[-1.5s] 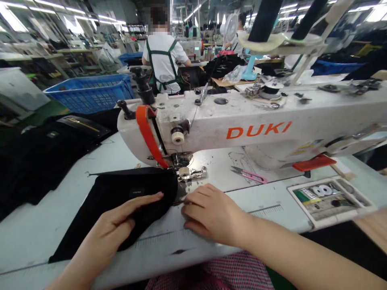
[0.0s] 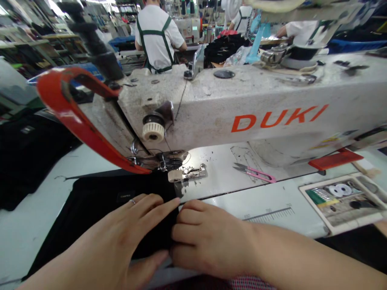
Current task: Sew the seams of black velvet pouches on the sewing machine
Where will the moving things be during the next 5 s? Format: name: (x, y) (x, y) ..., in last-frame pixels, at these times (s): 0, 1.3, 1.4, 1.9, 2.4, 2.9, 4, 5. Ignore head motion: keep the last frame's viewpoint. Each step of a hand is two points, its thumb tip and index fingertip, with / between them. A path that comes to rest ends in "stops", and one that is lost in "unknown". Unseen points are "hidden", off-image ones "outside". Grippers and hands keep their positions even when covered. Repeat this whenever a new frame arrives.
black velvet zipper pouch: (109, 216) (113, 212) (113, 209) (109, 215) (105, 214) (107, 215) (110, 201) (112, 198)
left hand: (148, 236)/(169, 205) (148, 197)/(173, 196) (148, 204)/(176, 198) (148, 246)/(167, 205) (136, 221)/(152, 193) (150, 236)/(179, 200) (160, 219)/(173, 212) unknown
right hand: (174, 256)/(179, 256) (179, 221)/(178, 217) (178, 228)/(177, 224) (181, 247)/(187, 247) (178, 240)/(177, 242) (180, 250)/(184, 252) (180, 232)/(183, 236) (190, 229)/(177, 227)

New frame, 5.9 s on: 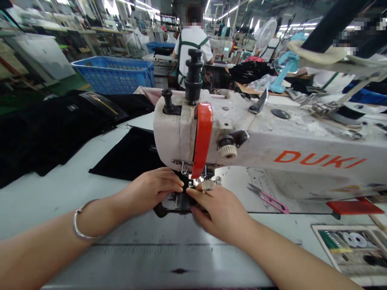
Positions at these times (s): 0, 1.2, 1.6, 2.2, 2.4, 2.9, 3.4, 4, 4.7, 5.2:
black velvet zipper pouch: (136, 157) (135, 147) (133, 201) (143, 233) (145, 234) (144, 243) (142, 253) (140, 258) (141, 258) (139, 247)
left hand: (175, 187)/(185, 192) (165, 171)/(179, 172) (148, 228)/(172, 211) (172, 212)/(192, 205) (174, 206)/(193, 196) unknown
right hand: (194, 208)/(188, 194) (206, 191)/(200, 189) (204, 186)/(203, 187) (194, 222)/(185, 218) (193, 221)/(184, 216) outside outside outside outside outside

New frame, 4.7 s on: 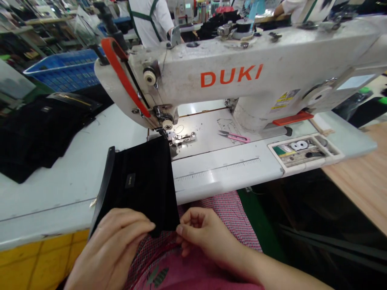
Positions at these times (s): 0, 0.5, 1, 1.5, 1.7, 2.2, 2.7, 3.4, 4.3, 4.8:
black velvet zipper pouch: (138, 187) (138, 186) (138, 186) (138, 185) (138, 185) (137, 187) (136, 176) (133, 151) (127, 127) (123, 124)
left hand: (140, 231)/(152, 228) (156, 236)/(169, 228) (155, 238)/(169, 228) (154, 239)/(169, 229) (156, 238)/(170, 229) (158, 237)/(174, 229) (160, 196)/(177, 181) (159, 176)/(173, 177) (158, 141)/(167, 143) (156, 138)/(167, 137)
right hand: (174, 227)/(181, 231) (173, 231)/(179, 232) (180, 224)/(179, 232) (175, 228)/(180, 230) (174, 230)/(180, 231) (182, 226)/(174, 224) (176, 222)/(169, 209) (173, 176)/(168, 175) (172, 158)/(168, 154) (175, 153)/(171, 154)

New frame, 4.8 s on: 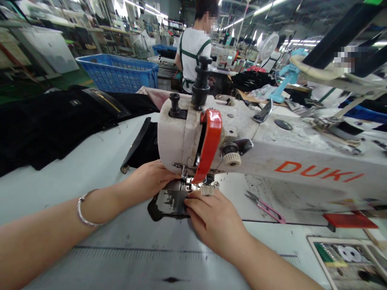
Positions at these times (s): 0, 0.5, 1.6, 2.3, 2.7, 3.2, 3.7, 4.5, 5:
black velvet zipper pouch: (146, 149) (128, 250) (124, 231) (135, 187) (133, 172) (135, 173) (139, 157) (132, 167) (133, 164)
left hand: (174, 175)/(185, 176) (165, 213)/(179, 203) (170, 278)/(187, 239) (170, 217)/(184, 203) (173, 203)/(183, 190) (177, 201)/(182, 200) (170, 196)/(176, 196) (181, 188)/(183, 190) (178, 184)/(183, 186)
right hand: (191, 206)/(186, 204) (203, 194)/(200, 193) (200, 242)/(198, 257) (197, 212)/(181, 204) (200, 200)/(192, 196) (195, 208)/(184, 207) (196, 194)/(203, 203) (195, 196)/(185, 192) (195, 195)/(186, 188)

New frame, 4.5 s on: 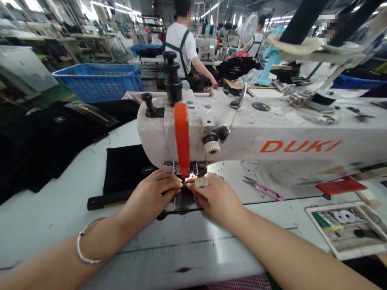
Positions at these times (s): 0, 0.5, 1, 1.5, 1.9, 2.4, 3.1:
black velvet zipper pouch: (128, 174) (129, 171) (129, 172) (125, 174) (127, 167) (116, 203) (121, 204)
left hand: (180, 185)/(183, 187) (178, 182)/(182, 183) (178, 182)/(182, 182) (178, 182)/(180, 182) (178, 181)/(178, 180) (174, 210)/(174, 190) (167, 203)/(181, 185)
right hand: (195, 190)/(185, 188) (196, 189)/(186, 184) (195, 189)/(186, 186) (194, 190)/(185, 187) (192, 189)/(186, 187) (193, 192)/(189, 192) (261, 190)/(256, 186)

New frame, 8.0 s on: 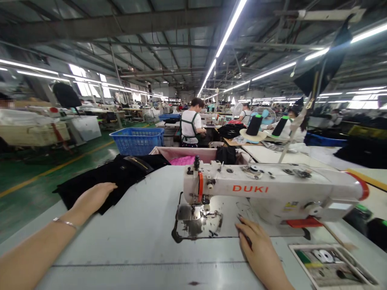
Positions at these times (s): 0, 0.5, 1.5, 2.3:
black velvet zipper pouch: (115, 179) (147, 231) outside outside
left hand: (118, 189)/(119, 186) (161, 240)/(169, 222) (161, 271)/(167, 251) (152, 282)/(157, 273)
right hand: (243, 235)/(237, 227) (227, 254)/(218, 241) (187, 271)/(187, 276) (180, 289)/(180, 273)

